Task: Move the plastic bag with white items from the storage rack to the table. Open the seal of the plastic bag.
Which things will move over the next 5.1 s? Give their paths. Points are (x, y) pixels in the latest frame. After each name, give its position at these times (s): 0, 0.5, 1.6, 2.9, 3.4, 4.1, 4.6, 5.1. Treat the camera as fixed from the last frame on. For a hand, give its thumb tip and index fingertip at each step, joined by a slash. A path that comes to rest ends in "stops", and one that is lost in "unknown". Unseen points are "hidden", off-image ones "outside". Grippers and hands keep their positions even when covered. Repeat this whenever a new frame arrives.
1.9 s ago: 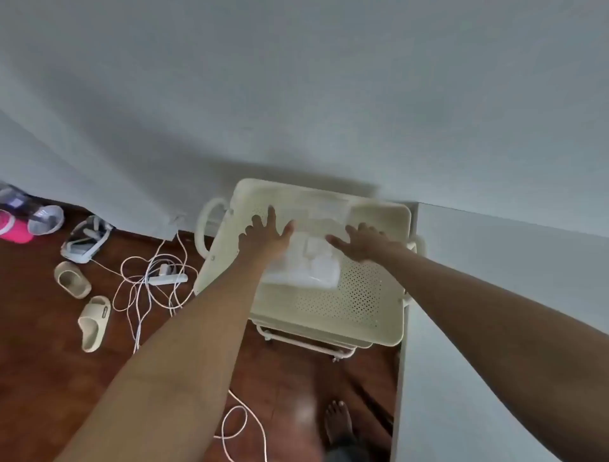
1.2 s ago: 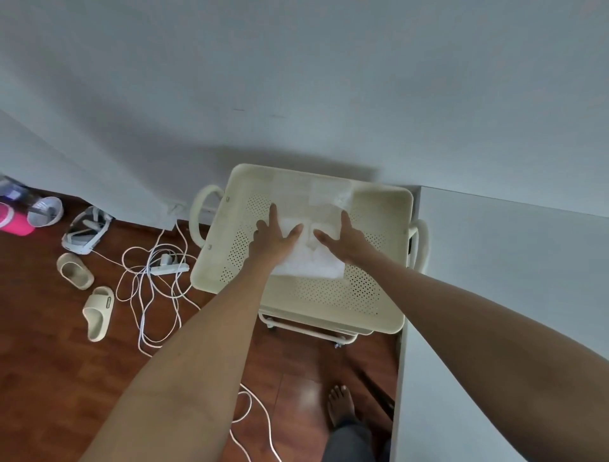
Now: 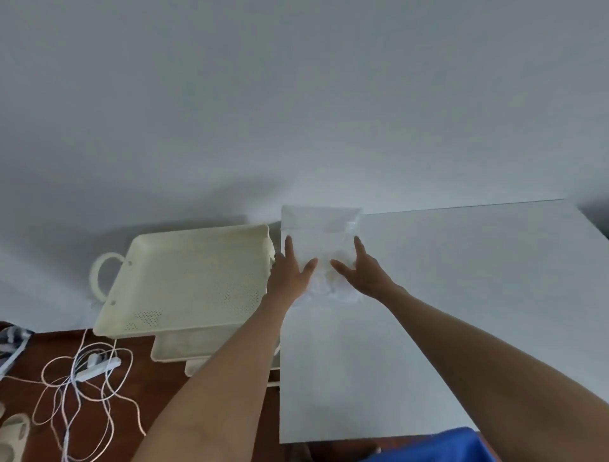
clear plastic zip bag with white items: (322, 256) (357, 304) (367, 317) (343, 312) (331, 302) (334, 301) (332, 301) (329, 300)
left hand: (316, 258)/(287, 235) (355, 305)/(322, 283) (330, 267)/(335, 296) (325, 284)/(306, 287) (325, 268)/(303, 276) (330, 270)/(328, 270) (328, 263)/(321, 265) (316, 256)/(328, 260)
right hand: (332, 260)/(358, 237) (362, 314)/(387, 288) (395, 261)/(381, 270) (359, 298)/(377, 293) (346, 274)/(351, 280) (349, 267)/(346, 265) (346, 259)/(354, 257) (348, 264)/(348, 257)

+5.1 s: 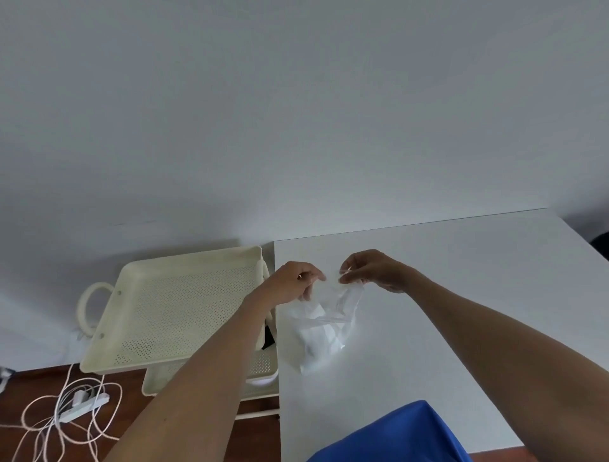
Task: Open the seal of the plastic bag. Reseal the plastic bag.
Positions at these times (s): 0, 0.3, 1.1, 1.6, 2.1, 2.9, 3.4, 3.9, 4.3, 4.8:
clear plastic zip bag with white items: (324, 321) (317, 323) (318, 332) (332, 327) (341, 320) (334, 304) (334, 300) (334, 300) (333, 296) (336, 294)
left hand: (310, 276)/(322, 280) (317, 277)/(310, 279) (319, 281)/(316, 281) (324, 281)/(311, 288) (313, 277)/(299, 285) (304, 262)/(296, 268) (301, 261)/(293, 269) (302, 263)/(293, 272) (304, 263)/(297, 262) (318, 293)/(315, 269)
right hand: (342, 283)/(342, 276) (333, 281)/(329, 274) (331, 290)/(330, 282) (333, 282)/(343, 275) (340, 275)/(350, 274) (346, 287)/(358, 287) (357, 280)/(366, 282) (361, 279)/(364, 269) (360, 269)/(360, 245) (363, 293)/(356, 264)

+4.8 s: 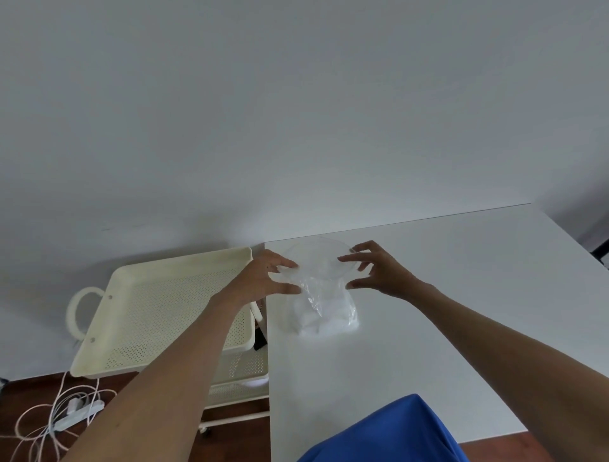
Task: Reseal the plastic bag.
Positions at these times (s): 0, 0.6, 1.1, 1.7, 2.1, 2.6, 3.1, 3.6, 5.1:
clear plastic zip bag with white items: (321, 291) (320, 291) (319, 286) (326, 278) (328, 281) (323, 272) (326, 290) (324, 291) (325, 285)
left hand: (302, 290)/(299, 267) (287, 258)/(282, 272) (283, 260)/(280, 272) (290, 258)/(277, 261) (281, 264)/(277, 261) (275, 242)/(272, 242) (276, 259)/(273, 264) (279, 266)/(270, 261) (272, 255)/(263, 248)
right hand: (347, 289)/(340, 261) (350, 258)/(348, 261) (344, 269)/(349, 263) (360, 264)/(365, 256) (363, 254)/(365, 255) (364, 252)/(369, 251) (364, 261)/(365, 269) (367, 258)/(374, 258) (368, 246)/(369, 240)

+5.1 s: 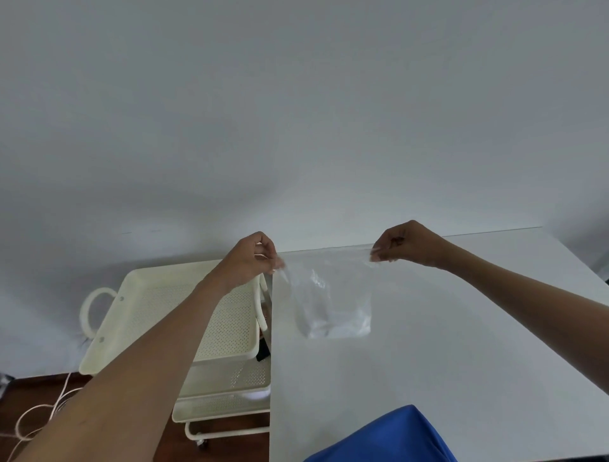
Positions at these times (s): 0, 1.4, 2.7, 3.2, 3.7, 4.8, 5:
left hand: (281, 264)/(273, 256) (281, 264)/(279, 263) (285, 262)/(283, 262) (288, 262)/(286, 264) (290, 261)/(288, 264) (293, 264)/(291, 267) (294, 264)/(292, 268)
right hand: (374, 259)/(376, 254) (375, 259)/(377, 264) (376, 256)/(375, 260) (368, 257)/(370, 264) (365, 260)/(362, 258) (357, 265)/(355, 263) (356, 263)/(355, 262)

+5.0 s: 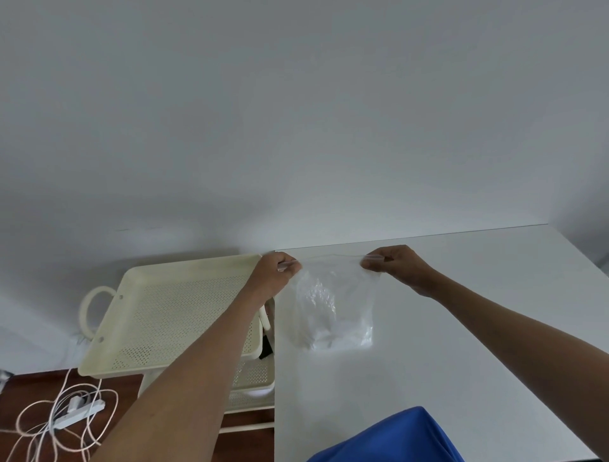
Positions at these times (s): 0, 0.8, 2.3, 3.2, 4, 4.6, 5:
left hand: (299, 265)/(297, 268) (310, 268)/(306, 264) (318, 270)/(314, 269) (325, 271)/(321, 269) (321, 270)/(318, 270) (307, 275)/(304, 274) (302, 280)/(299, 276)
right hand: (364, 264)/(362, 262) (363, 264)/(364, 266) (346, 267)/(348, 267) (338, 269)/(340, 269) (334, 267)/(337, 269) (327, 271)/(334, 271) (334, 269)/(338, 268)

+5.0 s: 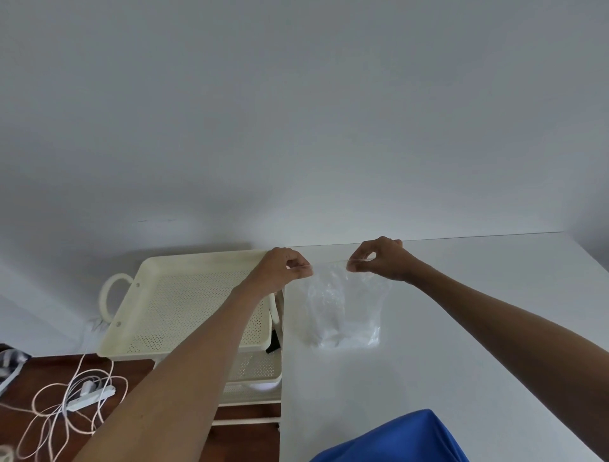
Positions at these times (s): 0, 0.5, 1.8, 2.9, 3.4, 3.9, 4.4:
left hand: (314, 274)/(311, 270) (306, 273)/(302, 269) (296, 259)/(296, 264) (314, 266)/(310, 268) (322, 270)/(317, 268) (330, 264)/(327, 265) (331, 265)/(328, 268)
right hand: (346, 264)/(350, 264) (358, 263)/(362, 264) (387, 262)/(382, 264) (369, 259)/(371, 262) (359, 260)/(361, 263) (345, 260)/(350, 262) (343, 261)/(346, 266)

